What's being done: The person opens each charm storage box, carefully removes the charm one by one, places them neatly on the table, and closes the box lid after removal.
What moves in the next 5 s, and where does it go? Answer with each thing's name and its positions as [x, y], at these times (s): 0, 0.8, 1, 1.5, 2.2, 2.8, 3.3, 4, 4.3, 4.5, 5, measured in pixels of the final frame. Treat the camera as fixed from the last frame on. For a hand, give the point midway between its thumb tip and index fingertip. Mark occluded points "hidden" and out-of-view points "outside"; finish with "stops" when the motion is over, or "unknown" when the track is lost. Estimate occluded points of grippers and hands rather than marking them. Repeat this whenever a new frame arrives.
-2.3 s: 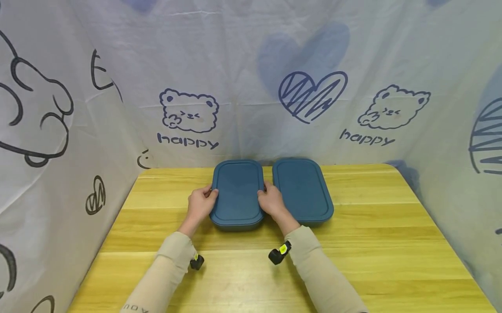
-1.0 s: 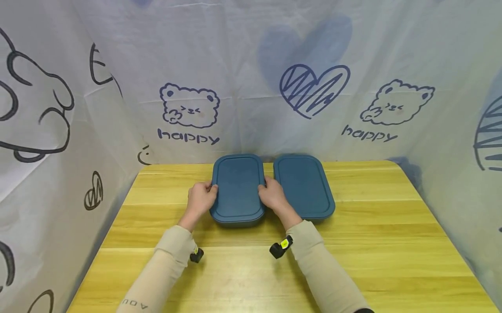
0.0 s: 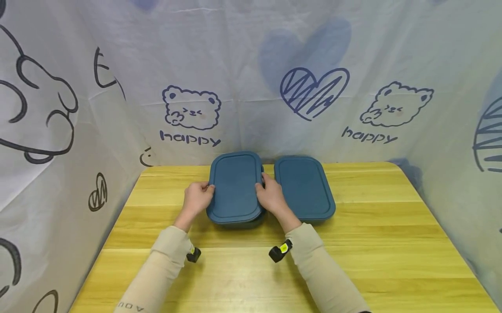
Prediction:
blue plastic box lid: [235, 186] [229, 187] [227, 189] [223, 189] [219, 192] [216, 191] [215, 194] [204, 204] [195, 203] [190, 204] [186, 209]
left hand: [213, 181] [209, 186] [209, 189] [208, 191] [209, 169] [226, 156] [227, 161] [201, 171] [188, 169] [183, 170] [173, 175]
right hand: [257, 175] [249, 171] [246, 170] [239, 173] [233, 175] [229, 173] [225, 174] [213, 183] [208, 193] [201, 203] [194, 229]

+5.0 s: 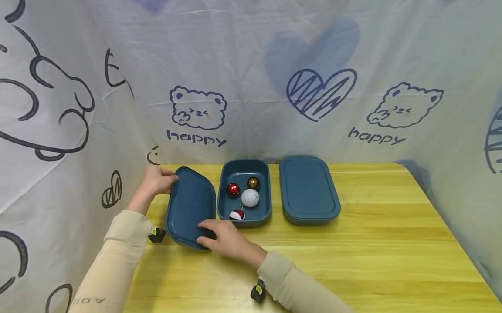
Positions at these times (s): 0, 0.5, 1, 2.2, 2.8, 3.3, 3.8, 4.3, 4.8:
blue plastic box lid: [191, 209] [187, 214] [187, 217] [189, 220] [191, 219] [191, 213] [193, 204] [194, 199] [194, 198]
left hand: [179, 175] [172, 183] [170, 191] [174, 203] [190, 238] [191, 232] [193, 222] [193, 216] [193, 215]
right hand: [199, 229] [201, 241] [201, 243] [202, 244] [198, 244] [201, 237] [204, 228] [204, 222] [202, 220]

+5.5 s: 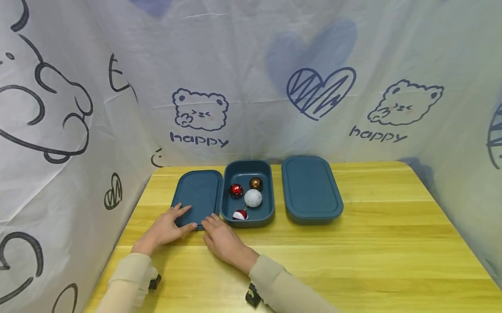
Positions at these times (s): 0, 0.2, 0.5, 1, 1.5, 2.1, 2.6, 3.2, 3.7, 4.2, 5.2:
left hand: [196, 211] [196, 201] [214, 186] [247, 183] [270, 181] [282, 184] [284, 188] [287, 194] stops
right hand: [205, 225] [207, 225] [222, 213] [265, 191] [295, 183] [319, 181] [327, 184] [330, 188] stops

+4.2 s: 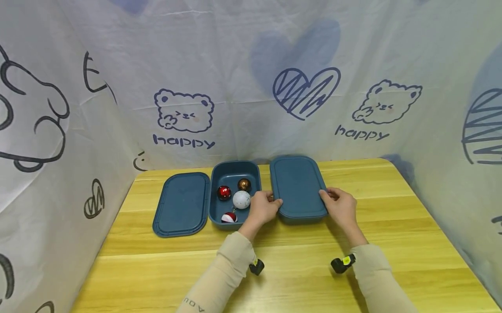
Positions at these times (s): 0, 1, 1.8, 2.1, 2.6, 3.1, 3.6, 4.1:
blue plastic box lid: [299, 186] [299, 187] [301, 181] [304, 180] [309, 181] [315, 181] [319, 185] [323, 185]
left hand: [275, 193] [276, 194] [277, 185] [279, 183] [285, 181] [291, 180] [299, 180] [306, 181]
right hand: [318, 188] [318, 188] [322, 183] [324, 184] [328, 187] [332, 190] [334, 196] [330, 189]

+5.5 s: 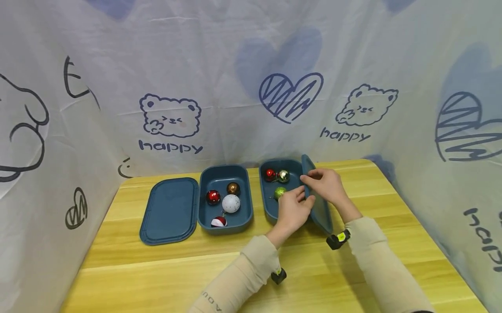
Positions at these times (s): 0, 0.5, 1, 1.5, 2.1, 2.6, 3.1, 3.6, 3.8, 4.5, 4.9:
blue plastic box lid: [318, 197] [319, 198] [322, 191] [336, 187] [343, 198] [344, 203] [342, 207] [342, 209] [340, 208] [340, 204] [336, 197]
left hand: [305, 187] [310, 187] [321, 195] [332, 212] [337, 223] [335, 227] [333, 228] [332, 234] [333, 229] [330, 223] [327, 217]
right hand: [301, 175] [304, 173] [313, 170] [334, 170] [354, 181] [360, 192] [360, 200] [352, 208] [345, 215] [339, 222] [335, 215]

